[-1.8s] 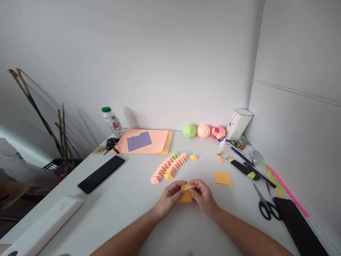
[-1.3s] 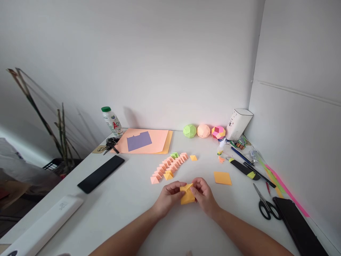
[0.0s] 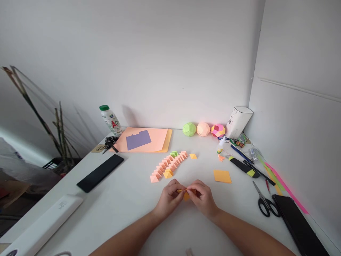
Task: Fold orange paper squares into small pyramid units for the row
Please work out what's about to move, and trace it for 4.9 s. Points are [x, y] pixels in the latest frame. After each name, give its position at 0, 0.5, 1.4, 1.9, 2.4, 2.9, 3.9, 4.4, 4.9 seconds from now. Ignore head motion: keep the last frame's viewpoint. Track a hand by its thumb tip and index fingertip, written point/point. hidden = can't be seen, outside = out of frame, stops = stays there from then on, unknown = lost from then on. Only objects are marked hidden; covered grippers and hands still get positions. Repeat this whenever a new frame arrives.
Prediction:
left hand: [184, 191]/[187, 192] [183, 190]/[184, 195] [181, 183]/[181, 180] [181, 186]/[180, 181] [185, 191]/[186, 185] stops
right hand: [189, 190]/[187, 193] [194, 191]/[195, 194] [191, 187]/[188, 187] [189, 189]/[188, 186] [189, 190]/[187, 189] [189, 191]/[186, 190] stops

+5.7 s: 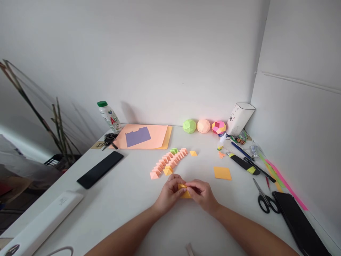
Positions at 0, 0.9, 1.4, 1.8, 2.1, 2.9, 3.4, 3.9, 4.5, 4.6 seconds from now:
left hand: [186, 187]/[186, 185] [186, 186]/[190, 187] [185, 187]/[189, 187] [185, 187]/[189, 189] [186, 186]/[187, 193] [185, 186]/[184, 192] [185, 184]/[183, 192] [183, 181]/[183, 192] [180, 180]/[179, 189] [179, 179]/[178, 188]
right hand: [188, 189]/[184, 188] [188, 187]/[186, 181] [188, 187]/[187, 189] [187, 186]/[187, 190] [187, 187]/[188, 192] [187, 188]/[189, 194] stops

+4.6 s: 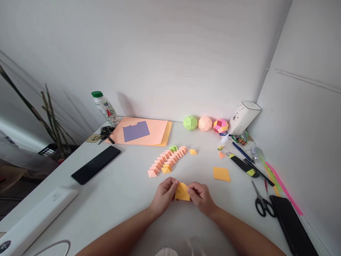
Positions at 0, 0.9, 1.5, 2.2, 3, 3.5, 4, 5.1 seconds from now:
orange origami paper: [182, 192] [188, 178] [184, 184] [184, 184] [186, 182] [185, 184] [186, 179] [183, 180]
left hand: [178, 180]/[177, 189] [185, 176]/[180, 184] [183, 179]/[181, 177] [186, 184]/[186, 178] [186, 182]/[187, 185] [186, 181]/[186, 188] [183, 176]/[178, 191] [181, 175]/[178, 184]
right hand: [188, 188]/[190, 196] [191, 175]/[190, 178] [189, 181]/[187, 176] [188, 181]/[187, 180] [187, 183]/[185, 182] [187, 182]/[186, 185] [192, 177]/[192, 181] [187, 188]/[185, 182]

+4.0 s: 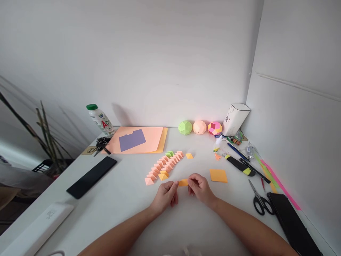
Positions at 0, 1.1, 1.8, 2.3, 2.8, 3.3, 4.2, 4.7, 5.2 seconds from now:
orange origami paper: [183, 183] [179, 184] [179, 184] [180, 184] [178, 188] [178, 189] [181, 188] [181, 188] [182, 185]
left hand: [179, 181]/[175, 196] [177, 180]/[175, 189] [178, 180]/[175, 189] [179, 181]/[177, 193] [180, 182]/[176, 194] [180, 180]/[177, 193] [183, 190]/[188, 190] [183, 191]/[186, 191] [182, 188]/[179, 193]
right hand: [189, 180]/[188, 185] [184, 193]/[181, 187] [187, 189]/[183, 186] [186, 189]/[181, 188] [183, 192]/[177, 193] [183, 195]/[177, 196] [183, 186]/[184, 190] [183, 186]/[184, 187] [184, 189]/[185, 190]

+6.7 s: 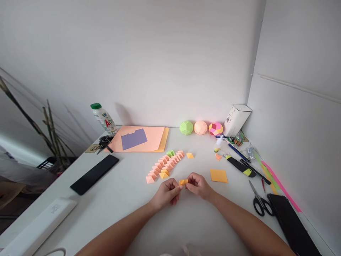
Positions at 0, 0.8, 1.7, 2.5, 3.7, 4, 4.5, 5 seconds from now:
left hand: [183, 184]/[176, 190] [180, 179]/[179, 187] [181, 185]/[184, 182] stops
right hand: [186, 186]/[189, 185] [185, 188]/[181, 192] [184, 188]/[181, 192] [185, 186]/[186, 186] [184, 188]/[185, 187] [185, 188]/[185, 187] [187, 185]/[186, 185] [183, 189]/[181, 190]

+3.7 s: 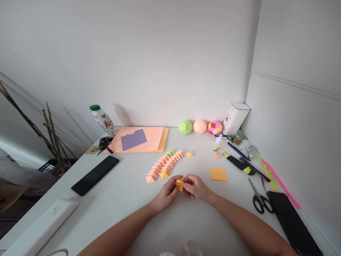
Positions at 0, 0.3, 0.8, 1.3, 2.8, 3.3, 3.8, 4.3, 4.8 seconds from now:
left hand: [181, 186]/[182, 179] [180, 187]/[182, 179] [180, 187]/[182, 179] [179, 181]/[183, 179] [179, 185]/[182, 179] [181, 182]/[178, 187] [179, 179]/[177, 183] [179, 184]/[184, 179] [182, 188]/[185, 179]
right hand: [184, 187]/[184, 187] [185, 187]/[185, 186] [187, 184]/[186, 184] [183, 188]/[181, 190] [183, 185]/[185, 187] [184, 183]/[186, 190] [185, 188]/[177, 183] [182, 187]/[179, 189] [183, 184]/[183, 186]

